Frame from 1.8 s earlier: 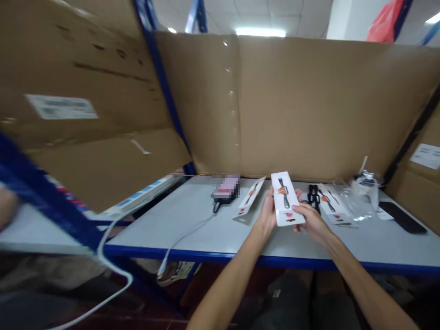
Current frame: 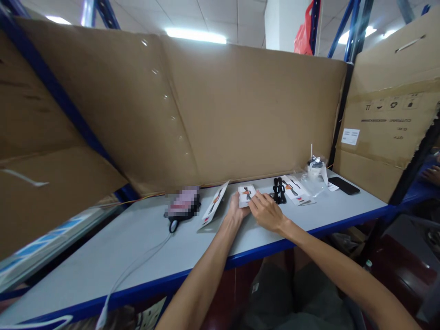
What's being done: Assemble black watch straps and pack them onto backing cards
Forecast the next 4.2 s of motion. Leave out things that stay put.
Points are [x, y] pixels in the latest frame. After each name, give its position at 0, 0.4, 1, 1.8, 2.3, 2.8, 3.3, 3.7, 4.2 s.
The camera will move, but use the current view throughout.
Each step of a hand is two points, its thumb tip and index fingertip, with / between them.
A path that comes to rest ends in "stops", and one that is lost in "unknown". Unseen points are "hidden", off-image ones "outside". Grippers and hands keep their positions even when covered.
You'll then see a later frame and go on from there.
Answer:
white printed watch strap backing card: [247, 196] [249, 218] [257, 233] [293, 188] stops
black watch strap: hidden [239, 191] [239, 192] [244, 194] [252, 193] [271, 182] [276, 183] [272, 185] [267, 183]
clear plastic blister cover: hidden hidden [248, 192] [246, 196] [248, 192] [251, 188] [242, 188] [234, 198] [234, 198]
right hand: [253, 204]/[251, 207] [262, 241]/[249, 243] [266, 243]/[266, 228] [303, 192]/[303, 189] [245, 183]/[250, 192] [266, 173]/[265, 179] [275, 176]/[275, 178] [271, 173]/[273, 180] [266, 177]/[269, 182]

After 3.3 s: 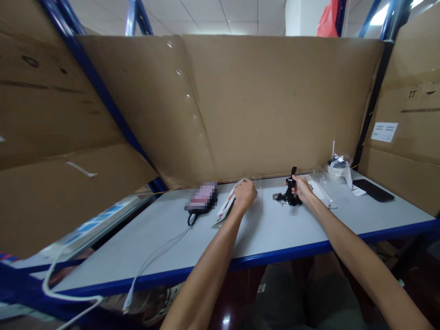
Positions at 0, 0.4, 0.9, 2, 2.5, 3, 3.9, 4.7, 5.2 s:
black watch strap: [291, 184] [287, 186] [281, 184] [279, 184] [277, 185] [276, 185] [276, 185] [280, 187] [281, 187]
clear plastic blister cover: [256, 188] [248, 197] stops
left hand: [250, 191]/[249, 187] [282, 181]/[287, 193] [280, 185]/[282, 195] [277, 192]/[279, 195] [274, 191]/[278, 196] [273, 191]/[277, 197] [272, 192]/[276, 199] [276, 193]/[277, 198] [276, 194]/[277, 199]
right hand: [291, 176]/[291, 179] [286, 174]/[289, 180] [281, 178]/[285, 183] [279, 188]/[280, 187] [282, 188]/[273, 186] [282, 191]/[272, 189] [283, 190]/[277, 189] [279, 189]/[278, 189] [279, 190]/[279, 186]

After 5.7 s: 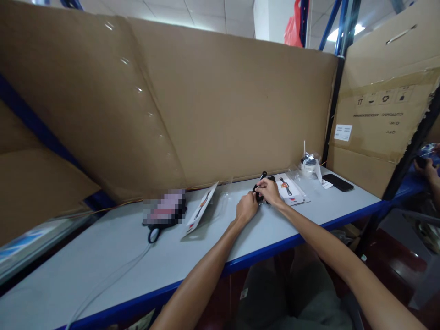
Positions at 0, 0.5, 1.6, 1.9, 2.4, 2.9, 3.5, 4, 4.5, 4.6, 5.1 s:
right hand: [256, 189]/[256, 186] [259, 189]/[255, 189] [259, 189]/[256, 189] [258, 190]/[256, 189] [259, 190]/[255, 188] [265, 193]/[262, 193] [259, 185]/[258, 188] [268, 190]/[269, 194] [253, 183]/[260, 189] [256, 181]/[262, 187] [279, 171]/[281, 174]

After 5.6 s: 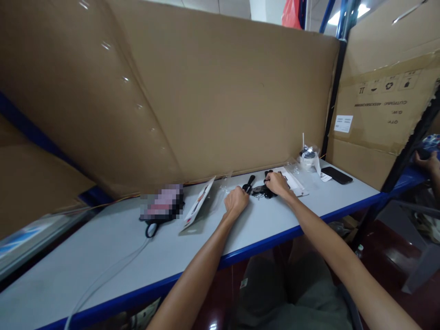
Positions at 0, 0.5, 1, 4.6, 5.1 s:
white printed watch strap backing card: [198, 203] [198, 203] [198, 203] [209, 189] [209, 201]
left hand: [244, 193]/[243, 195] [245, 190]/[241, 193] [257, 191]/[260, 186] [211, 190]/[203, 194] [202, 196]/[202, 199]
right hand: [267, 184]/[266, 183] [265, 171]/[264, 181] [288, 252]/[297, 273] [306, 240]/[302, 241] [305, 245]/[302, 244]

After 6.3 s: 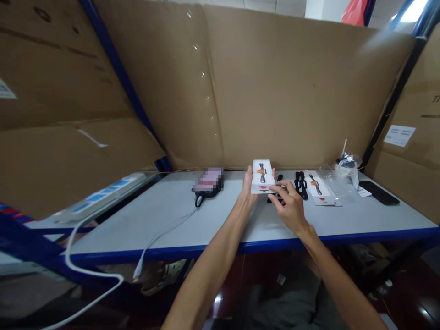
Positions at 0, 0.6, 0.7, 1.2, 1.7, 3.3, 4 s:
white printed watch strap backing card: [263, 176] [263, 177] [263, 176] [263, 177] [262, 178] [261, 179] [360, 224]
left hand: [251, 166]/[270, 165] [254, 167]/[271, 166] [254, 167]/[271, 166] [254, 165]/[271, 166] [253, 167]/[268, 165] [253, 168]/[269, 165] [242, 170]/[251, 168]
right hand: [271, 195]/[267, 188] [266, 194]/[265, 197] [266, 194]/[266, 197] [265, 196]/[266, 198] [264, 195]/[265, 196] [266, 194]/[262, 203] [430, 276]/outside

